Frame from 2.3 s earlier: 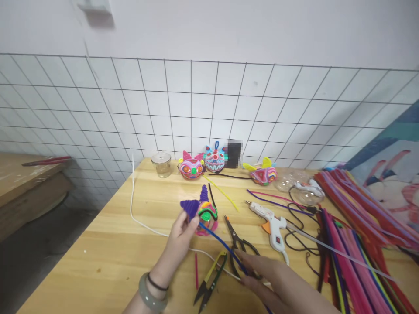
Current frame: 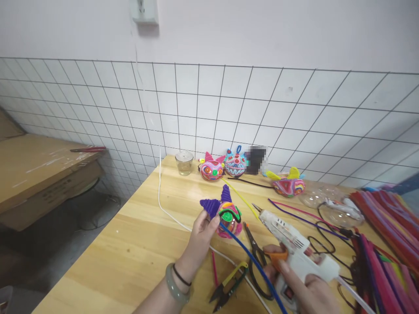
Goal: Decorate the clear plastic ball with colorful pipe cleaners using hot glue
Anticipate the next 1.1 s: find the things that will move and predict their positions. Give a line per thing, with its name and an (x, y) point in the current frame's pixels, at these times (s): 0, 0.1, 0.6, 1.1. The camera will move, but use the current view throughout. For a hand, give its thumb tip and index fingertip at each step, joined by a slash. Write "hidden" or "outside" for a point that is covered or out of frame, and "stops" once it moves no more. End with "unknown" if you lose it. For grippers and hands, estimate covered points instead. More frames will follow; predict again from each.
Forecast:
clear ball with purple ears: (227, 220) (228, 219) (217, 211) (212, 208)
white hot glue gun: (295, 247) (285, 245) (254, 235) (259, 222)
blue pipe cleaner: (256, 263) (257, 263) (243, 287) (234, 266)
left hand: (220, 217)/(221, 207) (221, 217)/(221, 206) (218, 215)/(216, 204) (206, 204)/(208, 199)
right hand: (275, 260)/(281, 289) (263, 255)/(261, 270) (228, 248)/(227, 240) (237, 227)/(233, 223)

